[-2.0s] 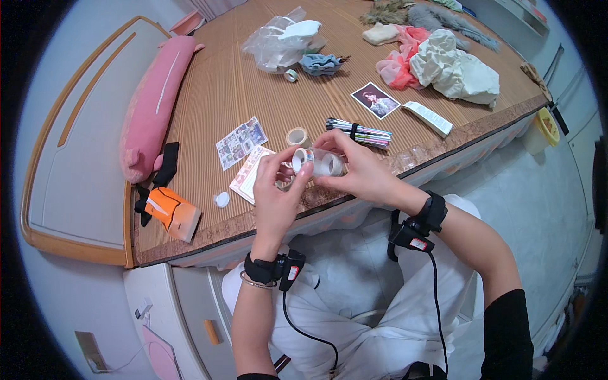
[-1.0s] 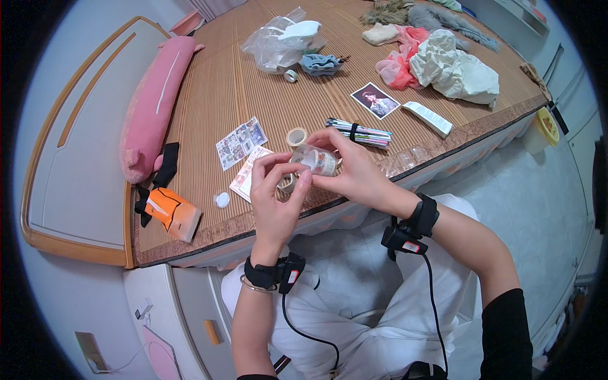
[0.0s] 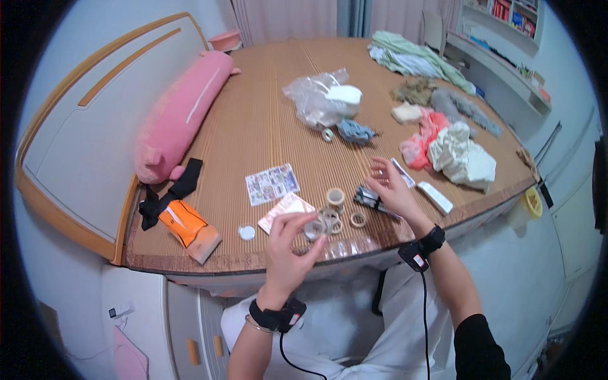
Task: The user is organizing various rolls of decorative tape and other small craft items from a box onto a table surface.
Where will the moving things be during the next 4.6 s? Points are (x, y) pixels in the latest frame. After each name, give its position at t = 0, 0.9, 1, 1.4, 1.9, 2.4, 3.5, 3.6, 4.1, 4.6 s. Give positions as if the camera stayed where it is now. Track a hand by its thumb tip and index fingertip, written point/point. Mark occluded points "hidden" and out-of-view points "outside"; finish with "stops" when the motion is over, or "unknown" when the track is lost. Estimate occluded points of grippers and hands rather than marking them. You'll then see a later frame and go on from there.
clear plastic tube container: (314, 230) (310, 232) (310, 230) (308, 223) (339, 249) (352, 256) (346, 258) (345, 257) (342, 250) (303, 231)
green washi tape roll: (328, 135) (339, 129) (339, 127) (325, 183) (351, 242) (361, 252) (354, 256) (352, 255) (343, 246) (302, 229)
left hand: (324, 238)/(314, 217) (324, 245)/(306, 221) (321, 240)/(304, 218) (317, 227)/(300, 208) (341, 261)/(333, 238) (355, 272)/(348, 243) (357, 270)/(345, 241) (356, 270)/(344, 241) (352, 260)/(341, 236) (312, 237)/(291, 216)
right hand: (367, 182)/(374, 160) (341, 140)/(342, 134) (341, 140)/(342, 135) (337, 196)/(329, 210) (350, 257)/(352, 223) (357, 269)/(355, 245) (358, 274)/(359, 265) (357, 274)/(358, 265) (371, 244)/(371, 225) (354, 232)/(358, 207)

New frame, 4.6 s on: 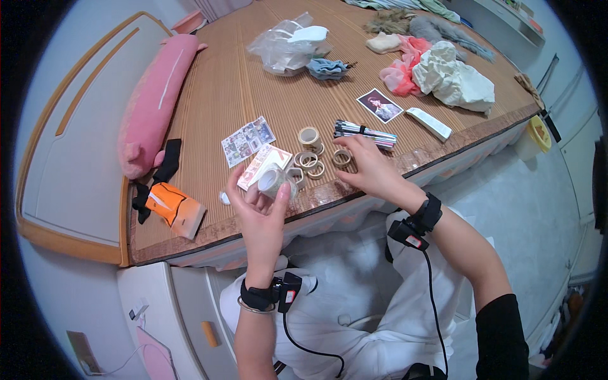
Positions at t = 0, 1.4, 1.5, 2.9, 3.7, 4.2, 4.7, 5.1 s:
clear plastic tube container: (272, 181) (324, 176) (323, 176) (322, 184) stops
round white lid: (224, 198) (220, 188) (221, 186) (301, 180) stops
green washi tape roll: (270, 179) (321, 169) (321, 169) (315, 183) stops
left hand: (283, 185)/(257, 167) (228, 194)/(213, 184) (227, 191)/(211, 182) (301, 188)/(296, 165) (286, 179)/(290, 165) (295, 183)/(292, 166) (291, 184)/(293, 171) (291, 183)/(294, 177)
right hand: (338, 173)/(337, 144) (333, 188)/(324, 162) (333, 186)/(323, 162) (332, 204)/(317, 168) (330, 204)/(314, 166) (331, 201)/(316, 164) (330, 205)/(317, 172) (331, 204)/(318, 174)

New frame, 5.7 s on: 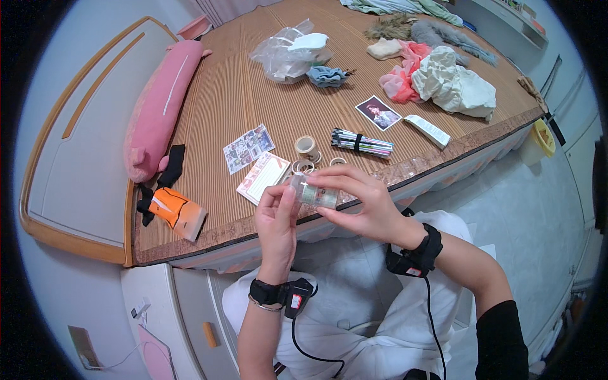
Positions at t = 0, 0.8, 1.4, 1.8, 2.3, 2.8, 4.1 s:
clear plastic tube container: (317, 194) (328, 192) (326, 192) (324, 192) (328, 195) (334, 186) (336, 191)
round white lid: (296, 187) (306, 189) (306, 187) (305, 187) (310, 190) (316, 185) (317, 193)
green washi tape roll: (310, 193) (319, 193) (317, 191) (318, 193) (320, 194) (328, 186) (331, 192)
left hand: (286, 192)/(289, 188) (294, 188)/(297, 187) (298, 192)/(298, 192) (306, 195)/(297, 190) (311, 198)/(301, 189) (320, 201)/(310, 184) (329, 210)/(312, 180)
right hand: (325, 211)/(313, 183) (331, 209)/(317, 178) (330, 206)/(317, 178) (330, 207)/(318, 184) (330, 202)/(323, 180) (335, 188)/(328, 171) (335, 186)/(327, 184)

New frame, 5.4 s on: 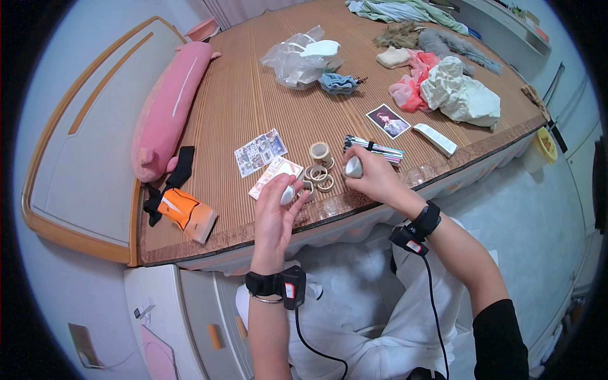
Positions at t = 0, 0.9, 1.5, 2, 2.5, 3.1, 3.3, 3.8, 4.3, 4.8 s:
clear plastic tube container: (355, 171) (359, 184) (350, 197) (351, 197) (346, 203) (342, 197) (343, 199) (343, 194) (341, 196) (335, 199)
round white lid: (287, 196) (304, 200) hidden hidden (302, 203) (314, 194) (317, 189) (322, 190) stops
thin beige washi tape roll: hidden (321, 179) (344, 195) (347, 192) (337, 200) (331, 191) (335, 189) (332, 191) hidden hidden
left hand: (282, 179)/(286, 175) (328, 190)/(312, 169) (345, 206)/(340, 181) (342, 203)/(338, 191) (277, 186)/(303, 175) (292, 190)/(312, 169) (312, 191)/(318, 167) (327, 199)/(321, 172) (330, 205)/(329, 171) (332, 209)/(323, 173)
right hand: (348, 180)/(350, 161) (345, 201)/(346, 173) (341, 217)/(338, 187) (340, 218)/(333, 193) (336, 215)/(324, 198) (327, 210)/(323, 187) (337, 195)/(326, 181) (336, 208)/(333, 180) (336, 203)/(334, 178) (340, 201)/(328, 178)

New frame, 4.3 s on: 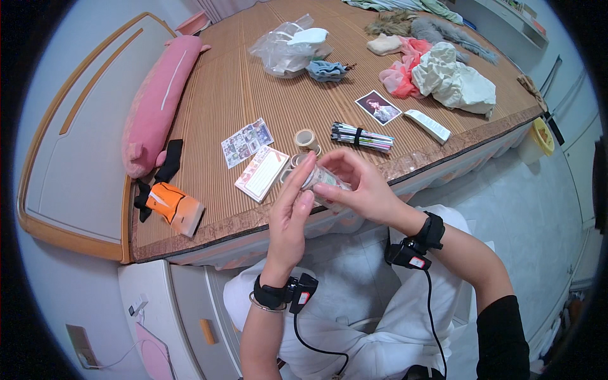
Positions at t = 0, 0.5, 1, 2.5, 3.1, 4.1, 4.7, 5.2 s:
clear plastic tube container: (325, 184) (319, 187) (318, 187) (329, 191) (329, 196) (332, 197) stops
round white lid: (309, 176) (304, 174) (303, 173) (314, 181) (313, 188) (315, 187) stops
green washi tape roll: (323, 184) (320, 187) (319, 185) (329, 193) (328, 198) (330, 197) (329, 199) (334, 194)
white patterned washi tape roll: (334, 188) (329, 192) (325, 196) hidden hidden (339, 201) (338, 204) hidden
left hand: (313, 194)/(312, 158) (316, 198)/(306, 161) (312, 192)/(304, 162) (311, 204)/(309, 174) (311, 207)/(310, 182) (314, 202)/(308, 187) stops
right hand: (319, 191)/(318, 166) (324, 190)/(312, 166) (325, 185)/(309, 171) (325, 188)/(312, 195) (326, 189)/(314, 202) (330, 183)/(315, 198) stops

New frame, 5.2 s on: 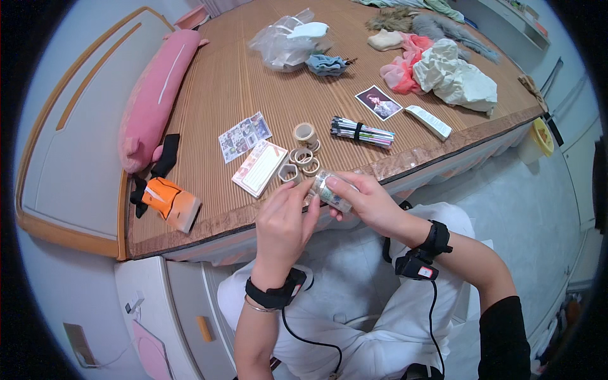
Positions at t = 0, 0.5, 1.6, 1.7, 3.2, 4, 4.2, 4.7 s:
round white lid: (318, 182) (320, 181) (321, 169) (321, 169) (321, 172) (325, 169) (323, 170) (318, 175)
left hand: (316, 199)/(310, 182) (322, 201)/(315, 184) (340, 206)/(309, 169) (340, 205)/(309, 169) (339, 210)/(309, 175) unknown
right hand: (330, 181)/(316, 192) (328, 190)/(315, 177) (340, 162)/(316, 173) (340, 162)/(316, 173) (326, 185)/(319, 161) (344, 170)/(322, 154) (340, 172)/(319, 156) (336, 179)/(321, 158)

